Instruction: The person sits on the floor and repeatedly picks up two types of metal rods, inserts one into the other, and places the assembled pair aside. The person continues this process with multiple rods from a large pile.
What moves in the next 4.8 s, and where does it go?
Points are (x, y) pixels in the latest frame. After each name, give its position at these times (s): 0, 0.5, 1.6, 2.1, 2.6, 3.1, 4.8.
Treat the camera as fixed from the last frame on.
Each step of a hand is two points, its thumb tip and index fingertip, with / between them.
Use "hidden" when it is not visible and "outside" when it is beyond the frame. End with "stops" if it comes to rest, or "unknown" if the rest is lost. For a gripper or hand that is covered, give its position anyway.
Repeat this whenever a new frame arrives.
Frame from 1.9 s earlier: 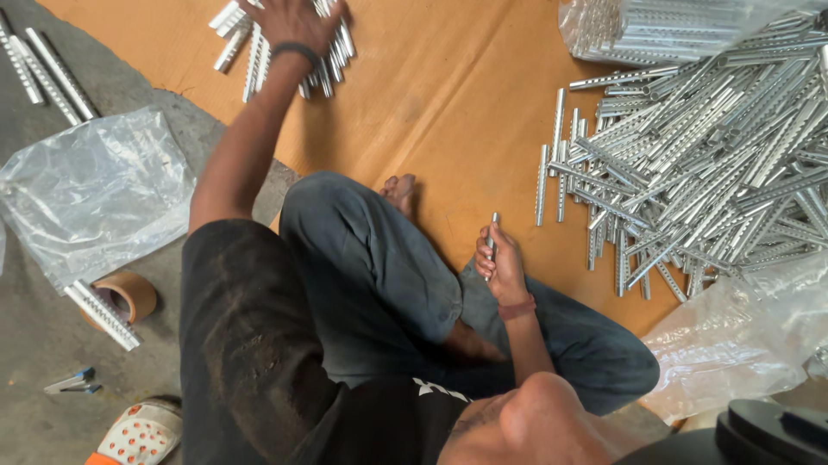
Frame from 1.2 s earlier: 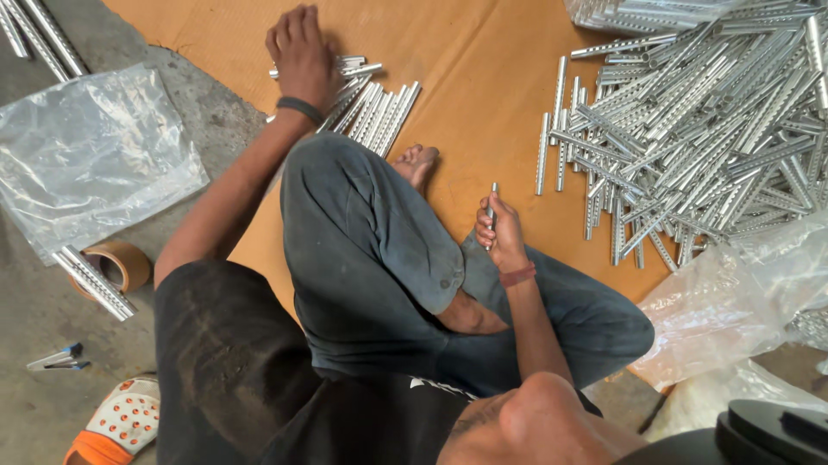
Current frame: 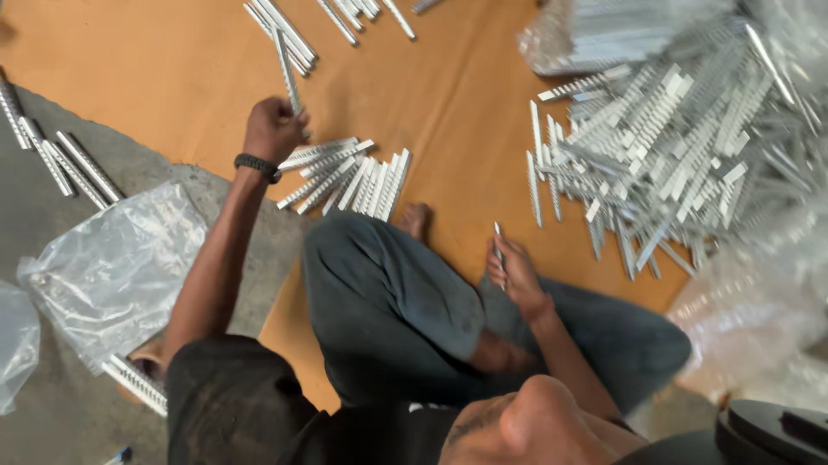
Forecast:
short metal pin: (499, 243) (540, 248) (555, 259) (530, 242) (521, 227) (530, 226) (506, 231)
perforated metal tube: (288, 78) (513, 189) (550, 171) hidden hidden hidden hidden
left hand: (307, 119)/(299, 115) (523, 214)/(521, 196) (564, 179)/(554, 173) (641, 84)/(641, 49) (356, 130)/(346, 119) (462, 120)/(462, 130) (485, 113)/(475, 109)
right hand: (500, 236)/(492, 248) (537, 256)/(525, 262) (552, 266)/(550, 268) (529, 243)/(525, 251) (517, 231)/(513, 243) (532, 235)/(520, 244) (503, 234)/(500, 248)

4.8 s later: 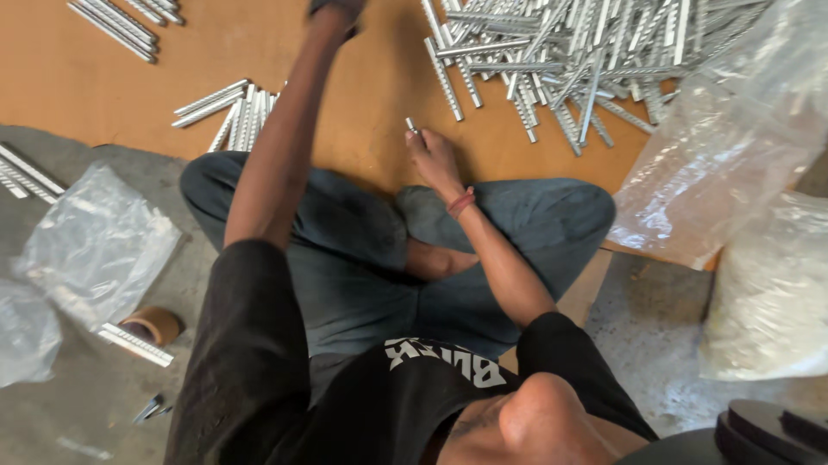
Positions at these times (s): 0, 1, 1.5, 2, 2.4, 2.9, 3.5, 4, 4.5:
short metal pin: (414, 129) (400, 140) (404, 142) (406, 137) (402, 138) (403, 139) (411, 143) (405, 142) (406, 135)
perforated metal tube: hidden (363, 89) (368, 68) hidden hidden hidden hidden hidden hidden
perforated metal tube: hidden (294, 115) (294, 115) (294, 115) (306, 88) (323, 53) (384, 88) (420, 39) hidden
left hand: (364, 1)/outside (341, 62)/(347, 68) (357, 41)/(372, 50) (360, 12)/(342, 2) (295, 80)/(288, 78) (332, 56)/(315, 53) (373, 66)/(391, 72) (420, 11)/(421, 15) (316, 40)/(308, 30)
right hand: (409, 132)/(415, 150) (394, 145)/(402, 158) (399, 148)/(409, 156) (401, 141)/(410, 155) (395, 139)/(401, 155) (397, 142)/(405, 156) (413, 141)/(411, 158) (401, 146)/(411, 156) (404, 138)/(410, 155)

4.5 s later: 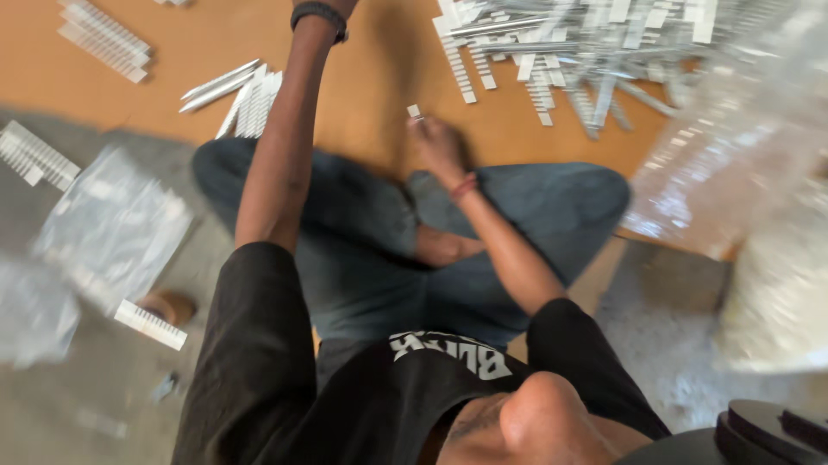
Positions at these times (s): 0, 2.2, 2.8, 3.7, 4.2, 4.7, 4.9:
perforated metal tube: hidden hidden (328, 90) (381, 66) (377, 42) hidden hidden
left hand: (324, 19)/(316, 8) (311, 6)/outside (329, 53)/(316, 44) (360, 35)/(362, 23) (368, 16)/(367, 6) (367, 5)/(364, 2) (306, 51)/(299, 50)

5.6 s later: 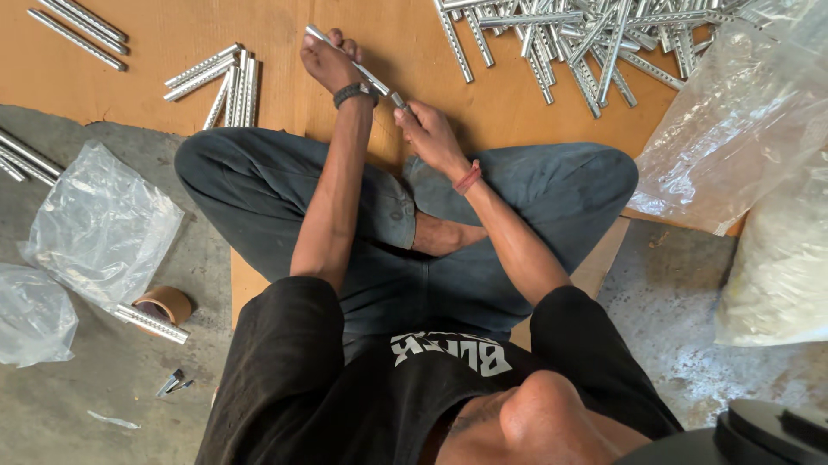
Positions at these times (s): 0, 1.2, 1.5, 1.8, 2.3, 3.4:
perforated metal tube: hidden hidden hidden (315, 92) (357, 67) hidden
left hand: (307, 35)/(324, 41) outside (264, 53)/(249, 48) (306, 57)/(294, 53) (321, 27)/(332, 27) unknown

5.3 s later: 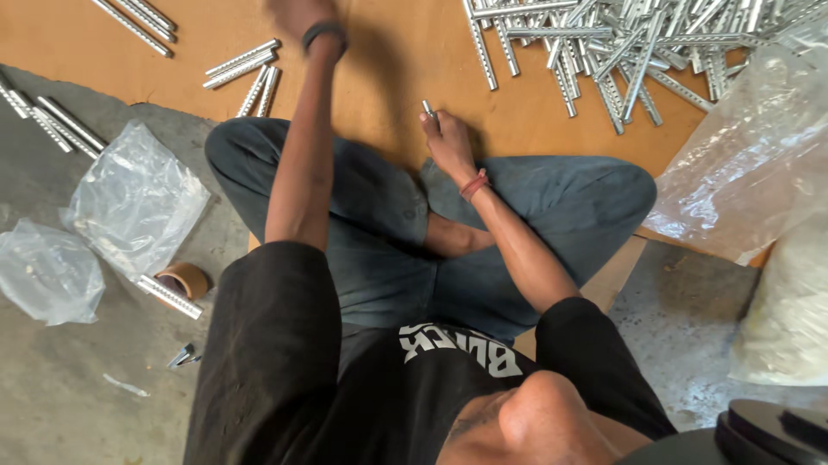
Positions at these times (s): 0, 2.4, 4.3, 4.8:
left hand: (298, 6)/(278, 9) (319, 27)/(312, 20) unknown

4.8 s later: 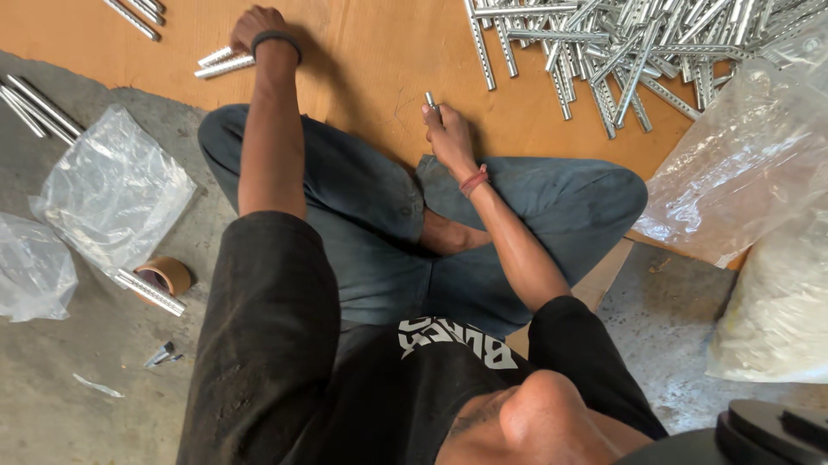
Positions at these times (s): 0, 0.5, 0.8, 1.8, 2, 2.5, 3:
perforated metal tube: (233, 50) (392, 53) (387, 47) hidden hidden hidden hidden
perforated metal tube: (230, 65) (230, 65) (230, 65) (230, 65) (261, 59) (381, 37) (421, 58)
left hand: (265, 26)/(264, 29) (372, 1)/(372, 9) (360, 9)/(366, 16) outside (321, 11)/(314, 18) (372, 15)/(371, 25) (412, 33)/(416, 33)

